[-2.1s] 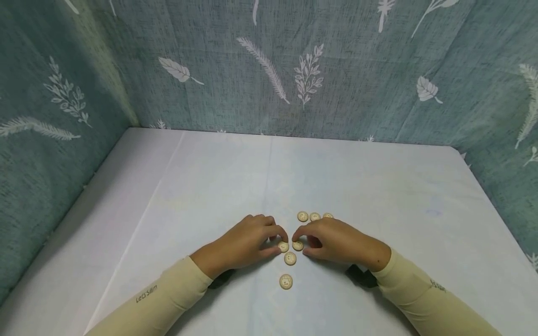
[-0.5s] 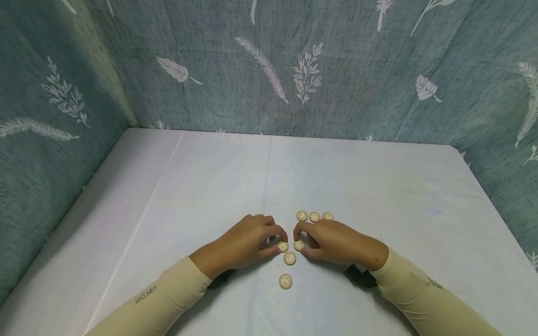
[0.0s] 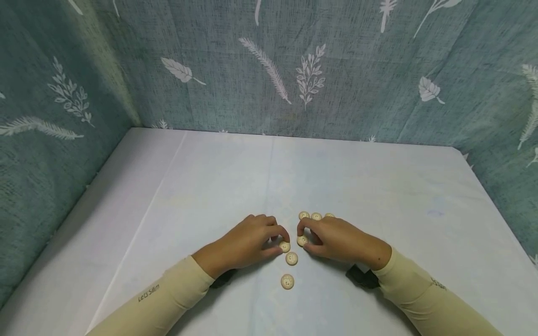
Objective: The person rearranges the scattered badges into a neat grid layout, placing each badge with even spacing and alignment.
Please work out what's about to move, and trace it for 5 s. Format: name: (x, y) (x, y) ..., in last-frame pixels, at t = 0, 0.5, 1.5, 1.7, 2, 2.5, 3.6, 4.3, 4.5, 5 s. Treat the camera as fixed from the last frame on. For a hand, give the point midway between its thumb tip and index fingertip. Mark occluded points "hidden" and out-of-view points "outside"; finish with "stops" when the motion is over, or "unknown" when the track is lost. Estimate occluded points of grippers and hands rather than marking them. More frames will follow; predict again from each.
round cream button badge: (303, 241) (305, 233) stops
right hand: (296, 241) (297, 234) (296, 231) (296, 232) (297, 231) (297, 231) (299, 234) (311, 246) (312, 251) (316, 255)

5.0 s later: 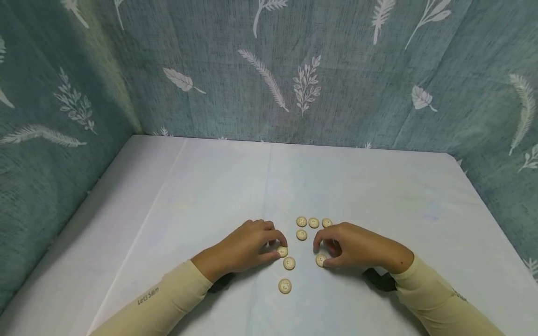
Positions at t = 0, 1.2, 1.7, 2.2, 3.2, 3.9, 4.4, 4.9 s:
round cream button badge: (321, 260) (321, 260) (321, 259) (321, 259) (317, 249) (317, 239) stops
right hand: (313, 259) (315, 261) (315, 261) (315, 261) (310, 249) (311, 239) stops

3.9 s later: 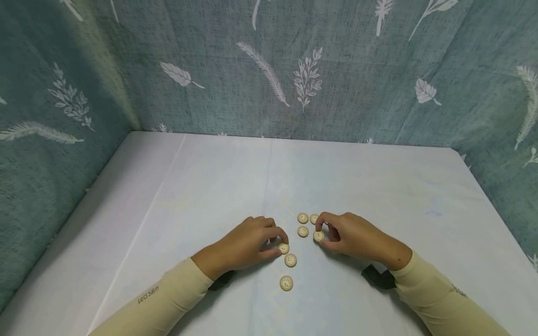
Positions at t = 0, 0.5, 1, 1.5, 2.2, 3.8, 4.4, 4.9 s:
right hand: (312, 236) (311, 236) (310, 237) (309, 235) (310, 234) (329, 242) (340, 250) (340, 251)

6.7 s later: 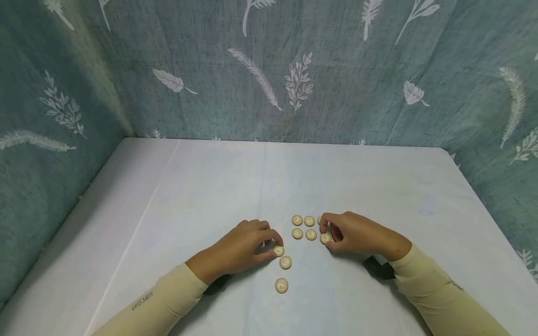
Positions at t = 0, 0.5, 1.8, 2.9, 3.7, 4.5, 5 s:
right hand: (319, 239) (317, 236) (317, 235) (298, 252) (282, 274) (276, 287) (276, 287)

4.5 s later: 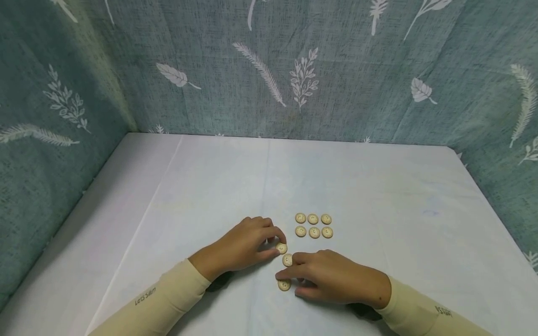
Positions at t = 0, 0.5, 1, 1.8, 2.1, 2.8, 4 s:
round cream button badge: (284, 284) (284, 284) (286, 287) (290, 289) (292, 288) (298, 285) (307, 274)
right hand: (279, 285) (279, 285) (280, 286) (282, 288) (284, 287) (290, 284) (298, 274)

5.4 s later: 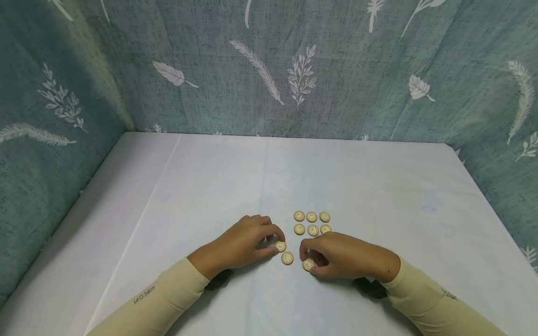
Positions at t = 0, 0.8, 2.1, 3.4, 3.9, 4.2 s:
round cream button badge: (308, 264) (311, 260) (314, 252) (324, 245) stops
right hand: (300, 265) (302, 261) (307, 254) (317, 246) stops

